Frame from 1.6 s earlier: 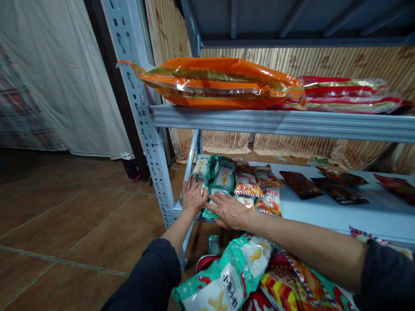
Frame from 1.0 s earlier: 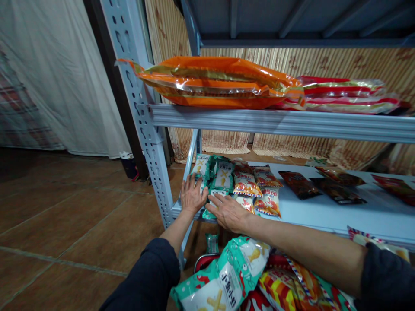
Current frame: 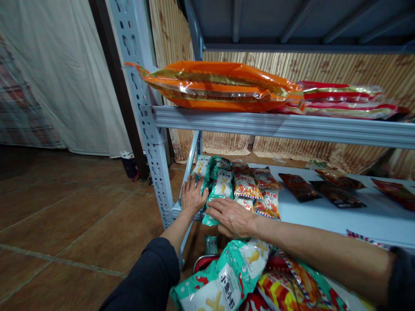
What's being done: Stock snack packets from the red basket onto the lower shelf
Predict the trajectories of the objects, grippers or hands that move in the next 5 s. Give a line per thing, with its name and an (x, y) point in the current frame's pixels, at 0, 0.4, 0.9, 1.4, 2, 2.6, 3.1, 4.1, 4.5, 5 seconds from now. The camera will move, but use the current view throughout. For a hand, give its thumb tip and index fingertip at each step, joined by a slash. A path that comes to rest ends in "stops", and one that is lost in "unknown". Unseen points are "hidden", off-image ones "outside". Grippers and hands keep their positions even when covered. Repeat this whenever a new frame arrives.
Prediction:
right hand: (219, 227)/(207, 214) (221, 215)/(207, 203) (223, 231)/(208, 217) (224, 202)/(214, 191) (225, 170)/(218, 160) (218, 179)/(215, 166) (216, 177)/(220, 163) (216, 173)/(214, 166) (218, 174)/(215, 166) (219, 176)/(218, 161)

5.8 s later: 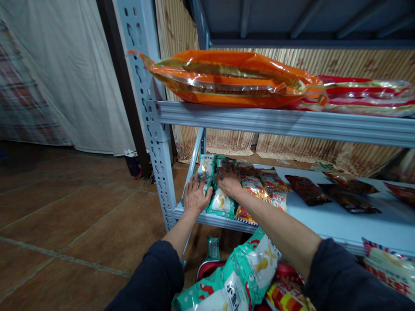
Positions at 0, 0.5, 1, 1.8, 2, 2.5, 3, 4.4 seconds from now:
strip of teal snack packets: (221, 195) (221, 195) (221, 197) (222, 182) (222, 183) (222, 182) stops
right hand: (216, 175)/(217, 169) (217, 172)/(218, 164) (216, 173)/(217, 163) (211, 211)/(208, 187) (215, 221)/(209, 191) (219, 217)/(209, 187) (220, 209)/(211, 186) (221, 207)/(212, 185)

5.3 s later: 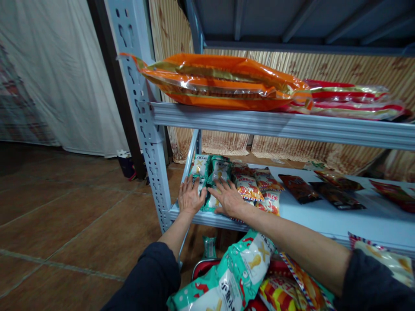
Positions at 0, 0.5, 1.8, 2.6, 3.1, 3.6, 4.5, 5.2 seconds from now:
strip of teal snack packets: (217, 180) (217, 188) (226, 188) stops
right hand: (215, 213)/(209, 189) (224, 199)/(221, 182) (337, 259)/(318, 230) outside outside/(404, 282) outside/(402, 282) unknown

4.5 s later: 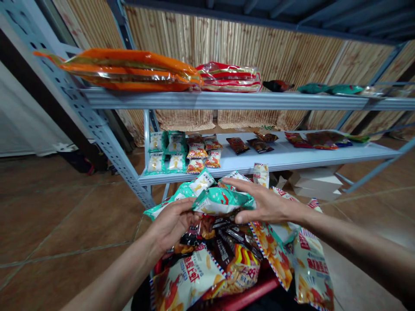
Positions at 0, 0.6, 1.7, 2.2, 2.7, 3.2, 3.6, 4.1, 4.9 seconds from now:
teal and white snack packet: (222, 200) (217, 208) (213, 205) (204, 199) (206, 207) (202, 201) (203, 205) (200, 203) (211, 200)
left hand: (198, 204)/(200, 199) (199, 191)/(202, 191) (204, 212)/(204, 202) (198, 205)/(201, 200) (197, 194)/(201, 188) (189, 190)/(194, 188) (188, 187)/(192, 187) (188, 183)/(187, 186) (196, 177)/(200, 178)
right hand: (240, 221)/(224, 182) (220, 203)/(213, 194) (218, 184)/(220, 192) (215, 180)/(214, 181) (212, 180)/(217, 189) (207, 200)/(205, 183) (208, 213)/(204, 192) (208, 212)/(204, 194) (217, 210)/(211, 197)

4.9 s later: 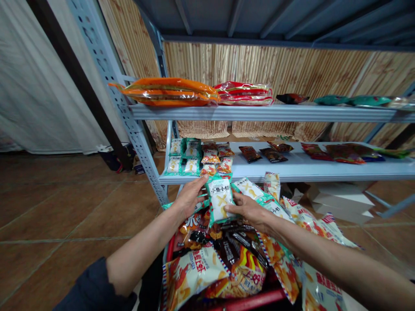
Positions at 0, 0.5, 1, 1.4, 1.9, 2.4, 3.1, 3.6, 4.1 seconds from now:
teal and white snack packet: (221, 200) (219, 193) (214, 190) (214, 191) (215, 191) (219, 189) (217, 186) (214, 195) (216, 203)
left hand: (210, 177)/(212, 179) (217, 196)/(216, 192) (212, 193)/(210, 189) (212, 192)/(211, 191) (214, 193)/(213, 191) (211, 192)/(207, 185) (214, 191)/(216, 184) (215, 198)/(215, 187) (212, 211)/(218, 190)
right hand: (226, 208)/(221, 197) (225, 201)/(223, 192) (225, 202)/(224, 197) (223, 204)/(223, 203) (226, 194)/(223, 195) (224, 194)/(223, 187) (219, 199)/(222, 182) (223, 182)/(223, 169) (216, 180)/(213, 179)

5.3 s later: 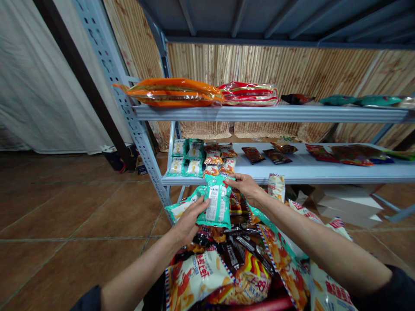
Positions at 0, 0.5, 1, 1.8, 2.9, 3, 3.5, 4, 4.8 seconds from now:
teal and white snack packet: (216, 201) (211, 194) (212, 195) (212, 195) (215, 195) (215, 195) (219, 197) stops
left hand: (210, 200)/(213, 194) (208, 194)/(211, 189) (204, 192)/(210, 187) (207, 193)/(209, 189) (208, 191)/(209, 191) (208, 191)/(209, 190) (214, 194)/(216, 192) (218, 203)/(218, 190) (214, 199)/(213, 195)
right hand: (223, 181)/(227, 180) (222, 194)/(221, 190) (223, 201)/(222, 192) (224, 199)/(224, 193) (227, 206)/(225, 194) (227, 208)/(225, 195) (227, 195)/(223, 191) (228, 193)/(227, 191) (228, 193)/(227, 188)

